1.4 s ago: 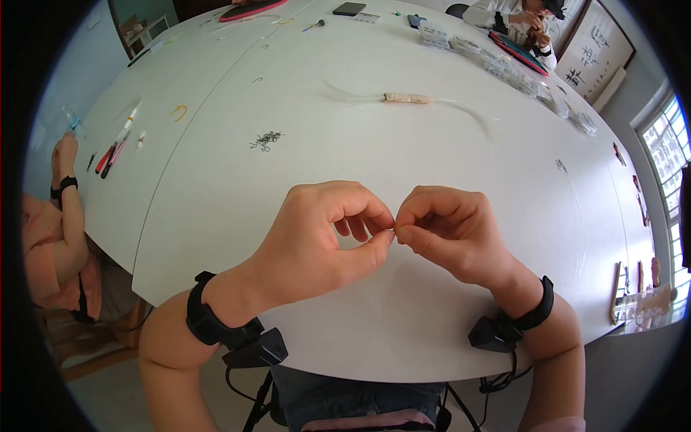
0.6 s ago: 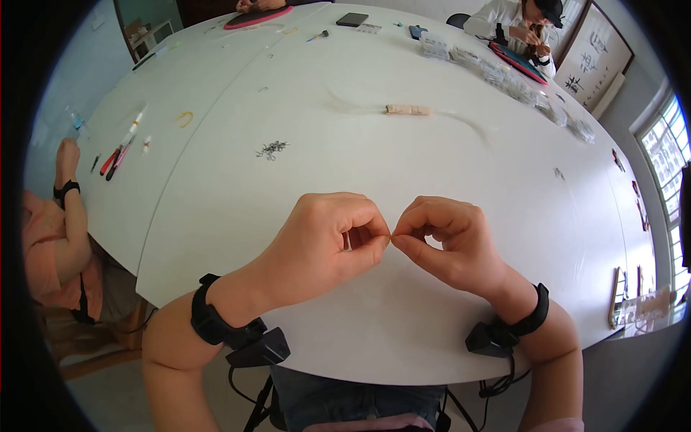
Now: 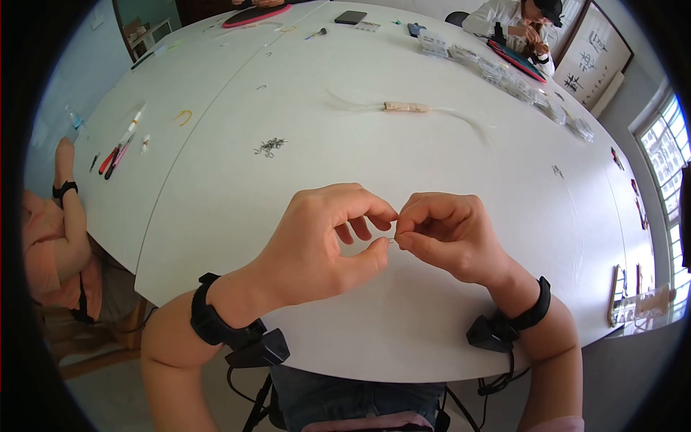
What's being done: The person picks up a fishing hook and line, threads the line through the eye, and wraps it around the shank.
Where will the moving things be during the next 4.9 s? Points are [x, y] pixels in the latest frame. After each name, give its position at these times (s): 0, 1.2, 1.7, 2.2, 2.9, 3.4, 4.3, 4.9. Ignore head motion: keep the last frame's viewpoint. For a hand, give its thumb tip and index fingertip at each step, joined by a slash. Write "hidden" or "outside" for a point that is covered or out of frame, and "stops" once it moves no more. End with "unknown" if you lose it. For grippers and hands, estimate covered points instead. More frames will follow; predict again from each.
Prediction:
small metal fishing hook: [392, 240] [392, 230] [392, 228] [388, 220] [395, 231] [391, 213] [391, 226] [408, 243]
thin clear fishing line strand: [396, 235] [394, 230] [394, 227] [395, 219] [398, 222] [389, 223] [397, 231] [405, 229]
left hand: [382, 242]/[388, 226] [371, 234]/[377, 230] [371, 230]/[376, 228] [378, 230]/[376, 230] [384, 236]/[383, 237] [382, 217]/[376, 224] [367, 229]/[373, 228] [389, 249]/[394, 245]
right hand: [406, 241]/[406, 241] [404, 232]/[402, 233] [405, 231]/[403, 231] [406, 231]/[397, 186] [407, 223]/[405, 221] [403, 228]/[401, 224] [419, 234]/[415, 233] [413, 225]/[410, 227]

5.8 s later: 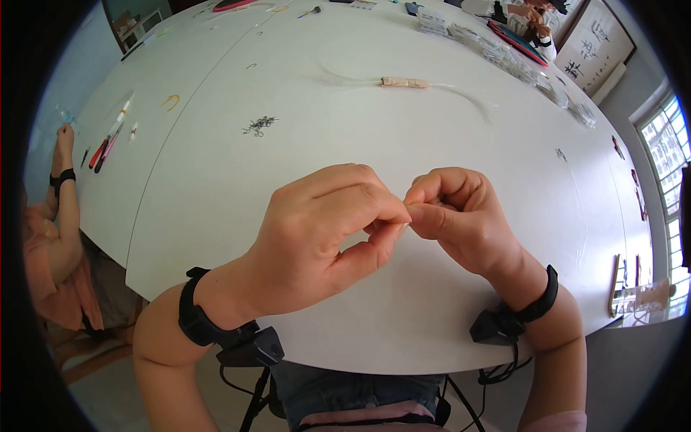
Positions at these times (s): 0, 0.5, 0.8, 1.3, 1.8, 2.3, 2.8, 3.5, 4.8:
small metal fishing hook: [407, 224] [400, 201] [401, 202] [393, 191] stops
thin clear fishing line strand: [406, 207] [398, 210] [399, 212] [396, 194] [396, 198] [396, 197] [394, 194] [397, 198] [407, 194]
left hand: [382, 224]/[398, 221] [379, 205]/[392, 202] [380, 206]/[389, 206] [375, 200]/[376, 203] [381, 202]/[378, 203] [384, 203]/[381, 205] [382, 202]/[379, 204] [380, 197]/[377, 201] [382, 202]/[377, 208]
right hand: [406, 209]/[400, 209] [411, 215]/[404, 204] [408, 217]/[401, 207] [407, 209]/[408, 192] [410, 214]/[407, 205] [408, 208]/[405, 196] [401, 207]/[399, 195] [408, 207]/[412, 199] [433, 180]/[433, 201]

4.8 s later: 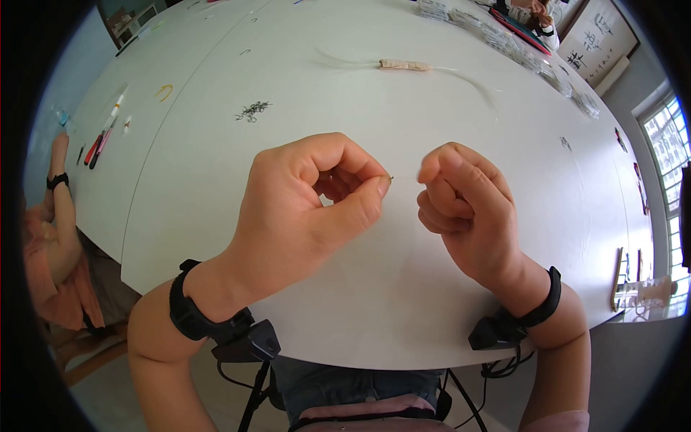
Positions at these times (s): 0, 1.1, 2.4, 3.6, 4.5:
small metal fishing hook: [391, 177] [394, 185] [384, 171] [397, 204] [390, 180]
thin clear fishing line strand: [408, 178] [399, 184] [390, 186] [399, 196] [388, 194]
left hand: [380, 187]/[374, 194] [385, 192]/[378, 197] [377, 179]/[370, 183] [381, 211]/[379, 211] [373, 192]/[374, 193]
right hand: [436, 163]/[436, 186] [413, 186]/[409, 187] [399, 208]/[405, 194] [428, 196]/[428, 198] [406, 203]/[404, 201]

